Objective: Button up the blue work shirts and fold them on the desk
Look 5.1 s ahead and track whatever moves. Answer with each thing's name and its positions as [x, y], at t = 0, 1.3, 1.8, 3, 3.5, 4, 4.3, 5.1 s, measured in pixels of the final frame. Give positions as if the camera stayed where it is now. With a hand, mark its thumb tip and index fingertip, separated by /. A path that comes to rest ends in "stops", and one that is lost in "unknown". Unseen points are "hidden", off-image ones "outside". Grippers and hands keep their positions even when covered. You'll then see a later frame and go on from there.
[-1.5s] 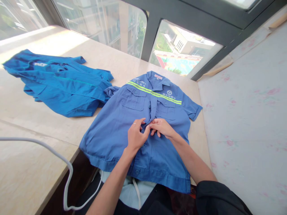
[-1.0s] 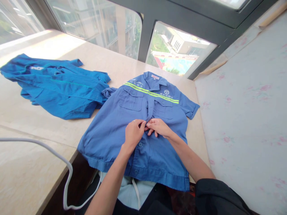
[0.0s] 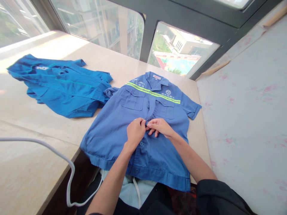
left hand: [144, 121]/[145, 123] [146, 120]/[146, 124] [145, 120]/[145, 124] [144, 125]/[147, 123] [145, 126]/[147, 121] [145, 121]/[146, 123] [137, 116]/[138, 119] [147, 118]/[146, 123]

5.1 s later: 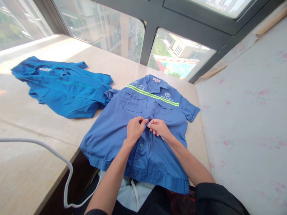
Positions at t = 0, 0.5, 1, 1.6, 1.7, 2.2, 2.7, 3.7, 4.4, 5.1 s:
left hand: [147, 120]/[145, 124] [145, 119]/[144, 123] [145, 120]/[143, 124] [144, 123]/[144, 127] [144, 123]/[144, 126] [142, 123]/[144, 124] [145, 127]/[146, 125] [143, 126]/[145, 126] [143, 125]/[145, 126] [142, 124]/[142, 125]

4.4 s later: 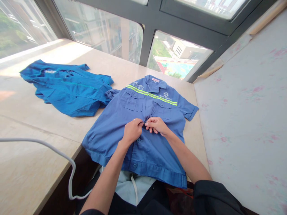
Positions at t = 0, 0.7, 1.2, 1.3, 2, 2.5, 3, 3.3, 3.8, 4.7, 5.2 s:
left hand: [142, 123]/[144, 124] [141, 122]/[141, 123] [131, 124]/[129, 121] [121, 123]/[119, 118] [94, 122]/[93, 126] [87, 124]/[85, 123] [142, 121]/[143, 116] [146, 115]/[148, 110] [144, 111]/[147, 108] [149, 105]/[147, 107] [149, 105]/[147, 108]
right hand: [144, 124]/[147, 126] [145, 123]/[146, 125] [149, 123]/[151, 117] [152, 127]/[153, 118] [179, 134]/[179, 130] [182, 134]/[182, 130] [157, 115]/[150, 108] [150, 109]/[141, 104] [151, 108]/[147, 109] stops

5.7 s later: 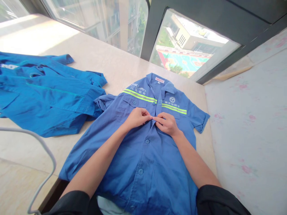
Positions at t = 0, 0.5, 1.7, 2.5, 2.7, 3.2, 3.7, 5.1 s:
left hand: [153, 117]/[149, 120] [151, 119]/[150, 121] [151, 121]/[152, 120] [153, 125]/[152, 120] [151, 124]/[151, 120] [148, 121]/[152, 120] [148, 122]/[153, 120] [149, 119]/[151, 122]
right hand: [157, 120]/[152, 119] [155, 121]/[150, 118] [156, 121]/[151, 120] [155, 121]/[149, 118] [154, 121]/[150, 119] [153, 120]/[150, 119] [153, 119]/[150, 119] [150, 122]/[152, 124]

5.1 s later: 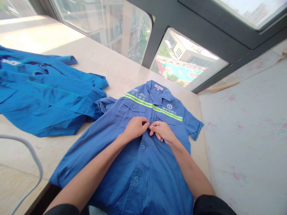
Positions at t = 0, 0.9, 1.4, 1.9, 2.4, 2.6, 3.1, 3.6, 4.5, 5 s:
left hand: [148, 124]/[150, 127] [147, 123]/[149, 120] [141, 131]/[146, 124] [112, 127]/[110, 114] [97, 101]/[87, 88] [115, 105]/[109, 105] [126, 101]/[115, 106] [118, 95]/[117, 97] [127, 99]/[120, 99] [116, 74]/[115, 62]
right hand: [149, 127]/[150, 129] [148, 126]/[151, 129] [160, 135]/[160, 126] [171, 137]/[173, 128] [178, 128]/[179, 122] [180, 125]/[181, 120] [181, 123]/[181, 121] [181, 124]/[180, 121] [180, 126]/[179, 123] [180, 126]/[179, 123]

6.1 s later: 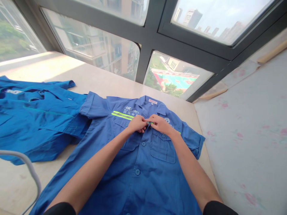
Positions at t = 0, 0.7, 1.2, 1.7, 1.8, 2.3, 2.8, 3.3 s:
right hand: [152, 124]/[144, 121] [152, 126]/[149, 125] [151, 125]/[148, 125] [151, 125]/[147, 124] stops

